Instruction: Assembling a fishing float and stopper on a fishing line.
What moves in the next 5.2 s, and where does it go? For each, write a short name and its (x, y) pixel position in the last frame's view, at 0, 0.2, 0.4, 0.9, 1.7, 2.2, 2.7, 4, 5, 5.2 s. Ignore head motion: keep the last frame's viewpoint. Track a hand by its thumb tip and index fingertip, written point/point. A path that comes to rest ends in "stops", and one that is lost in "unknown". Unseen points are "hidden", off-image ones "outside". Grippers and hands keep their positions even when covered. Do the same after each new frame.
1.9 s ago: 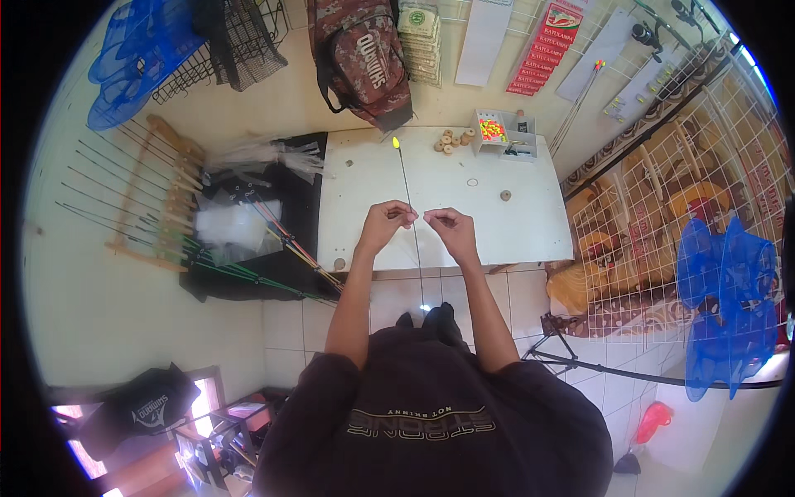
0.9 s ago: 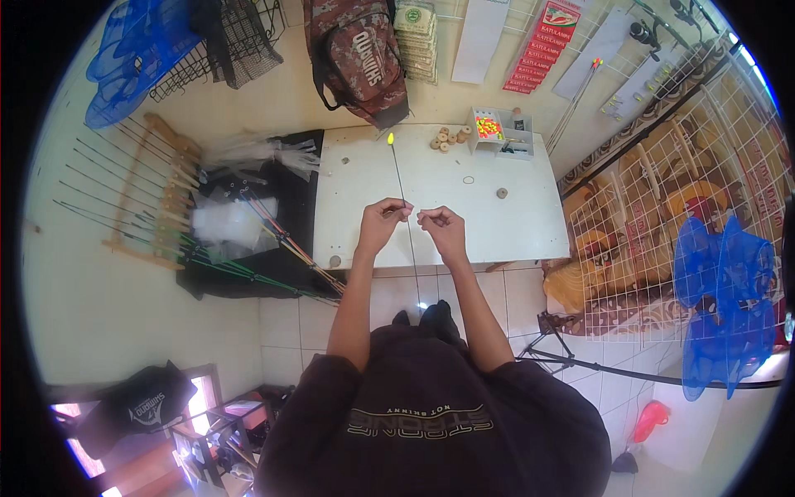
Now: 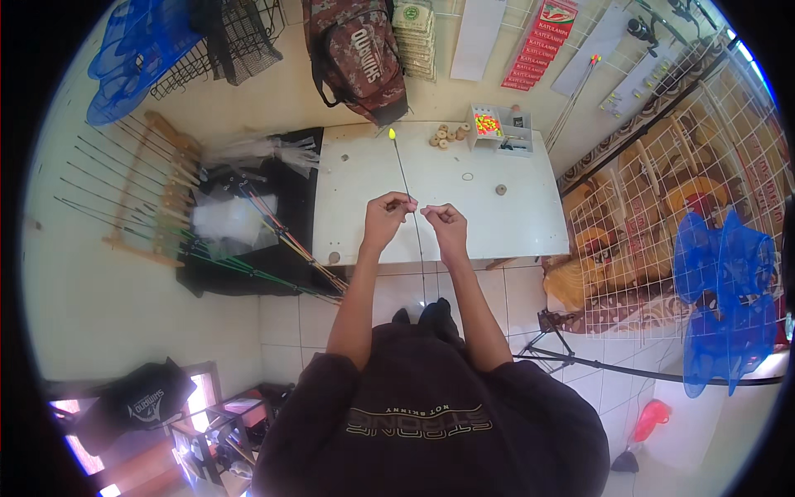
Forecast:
left hand: (411, 206)/(412, 205) (410, 204)/(411, 202) (411, 204)/(412, 201) (413, 202)/(414, 200) (417, 199)/(417, 198) (419, 200)/(418, 198) (419, 199)/(420, 196) (418, 197)/(417, 193) (422, 195)/(422, 190) (423, 196)/(423, 191)

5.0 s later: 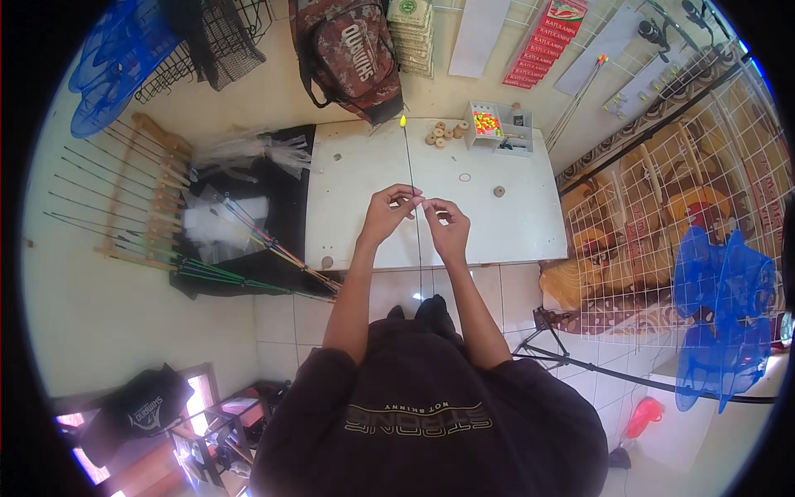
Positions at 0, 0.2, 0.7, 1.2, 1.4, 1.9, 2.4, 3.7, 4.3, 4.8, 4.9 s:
left hand: (418, 201)/(419, 194) (419, 201)/(419, 195) (413, 205)/(416, 197) (413, 208)/(415, 199) (411, 208)/(412, 201) (407, 210)/(409, 201) (405, 209)/(406, 200) (405, 207)/(407, 201) (407, 208)/(405, 201) (408, 212)/(406, 207) (408, 212)/(406, 208)

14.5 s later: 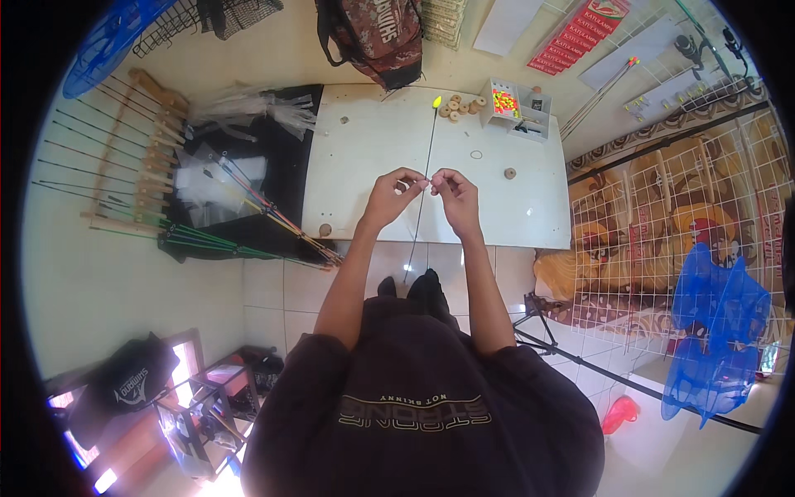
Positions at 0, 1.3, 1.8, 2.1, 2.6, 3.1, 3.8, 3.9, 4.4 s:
right hand: (433, 178)/(432, 178) (431, 187)/(431, 177) (425, 196)/(427, 183) (432, 189)/(432, 184) (437, 184)/(440, 175) stops

